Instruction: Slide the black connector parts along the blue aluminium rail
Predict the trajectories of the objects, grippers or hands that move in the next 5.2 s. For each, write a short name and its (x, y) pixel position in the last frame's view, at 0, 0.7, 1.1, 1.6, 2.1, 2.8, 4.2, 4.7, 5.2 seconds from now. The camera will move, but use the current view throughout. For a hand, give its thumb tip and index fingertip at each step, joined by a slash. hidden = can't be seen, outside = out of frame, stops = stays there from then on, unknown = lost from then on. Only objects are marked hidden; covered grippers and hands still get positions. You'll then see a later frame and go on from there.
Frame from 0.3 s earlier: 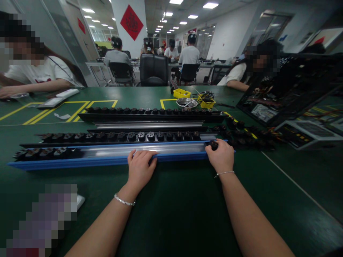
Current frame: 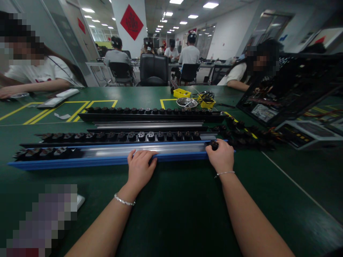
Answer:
black connector part: (214, 145) (216, 145) (216, 145) (219, 145) (219, 145) (222, 144) (229, 144) (231, 144) (243, 145)
right hand: (210, 146)/(212, 143) (211, 146)/(214, 144) (212, 146)/(215, 144) (214, 146)/(216, 145) (214, 146)/(217, 145) (216, 146)/(219, 144) (222, 146)/(228, 142) (224, 146)/(229, 142) (236, 146)/(242, 143)

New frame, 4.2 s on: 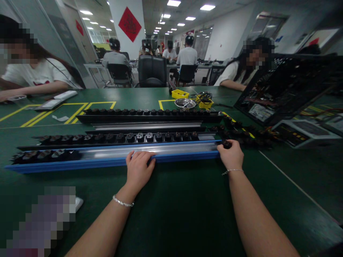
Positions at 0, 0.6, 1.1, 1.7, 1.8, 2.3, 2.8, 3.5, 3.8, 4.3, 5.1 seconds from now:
black connector part: (227, 144) (228, 144) (240, 145) (282, 155) (279, 152) (279, 158) stops
black connector part: (70, 154) (70, 154) (70, 154) (70, 154) (70, 154) (70, 154) (65, 154) (72, 153) (73, 154) (75, 154) (80, 153)
left hand: (153, 159)/(156, 155) (153, 159)/(156, 155) (153, 159)/(155, 155) (152, 159)/(155, 155) (152, 159)/(154, 153) (115, 161)/(116, 146) (69, 152)/(58, 156) (77, 152)/(63, 155) (77, 152)/(63, 156) (77, 152)/(64, 156) (82, 150)/(69, 154)
right hand: (220, 146)/(225, 142) (222, 146)/(227, 142) (234, 146)/(239, 142) (270, 152)/(276, 152) (270, 150)/(285, 148) (201, 151)/(201, 142) (200, 152)/(198, 149) (199, 156)/(199, 151) (200, 160)/(200, 147) (208, 157)/(205, 154) (208, 155)/(206, 153)

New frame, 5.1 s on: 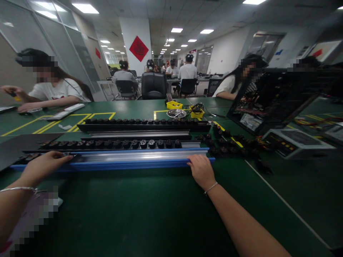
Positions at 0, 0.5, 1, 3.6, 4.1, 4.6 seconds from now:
black connector part: (71, 156) (70, 156) (71, 156) (82, 155) (84, 155) (91, 154)
left hand: (73, 154)/(62, 158) (76, 156)/(64, 158) (77, 156)/(67, 161) (89, 157)/(77, 163) (92, 157)/(80, 162) (98, 157)/(86, 163)

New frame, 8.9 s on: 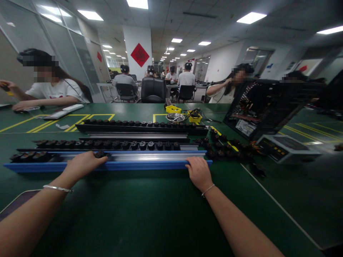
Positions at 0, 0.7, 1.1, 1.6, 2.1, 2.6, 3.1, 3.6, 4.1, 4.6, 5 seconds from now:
black connector part: hidden (102, 154) (103, 154) (103, 154) (104, 154) (106, 154) (108, 155) (108, 154) (109, 155) stops

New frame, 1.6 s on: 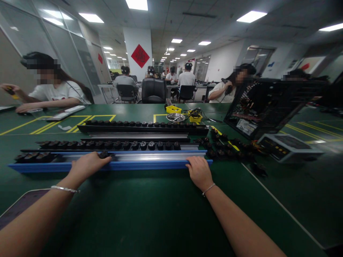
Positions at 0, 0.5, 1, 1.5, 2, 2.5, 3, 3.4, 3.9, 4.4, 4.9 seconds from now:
black connector part: (105, 154) (106, 154) (107, 154) (109, 155) (109, 154) (110, 155) (111, 155) (112, 155) (114, 155) stops
left hand: (112, 157)/(100, 162) (113, 157)/(101, 162) (114, 157)/(102, 162) (115, 157)/(104, 162) (116, 157)/(105, 162) (116, 157)/(106, 161) (117, 156)/(108, 160) (119, 156)/(109, 161) (120, 156)/(111, 160) stops

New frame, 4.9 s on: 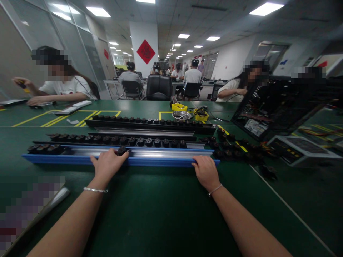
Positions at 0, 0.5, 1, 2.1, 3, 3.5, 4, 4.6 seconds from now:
black connector part: (122, 151) (124, 152) (126, 151) (131, 151) (132, 152) (133, 152) (136, 152) (140, 152)
left hand: (128, 152)/(119, 156) (126, 154)/(119, 154) (126, 155)/(121, 153) (129, 157)/(125, 153) (134, 161)/(128, 152) (134, 161)/(129, 152) (134, 160)/(130, 152) (136, 161)/(133, 155)

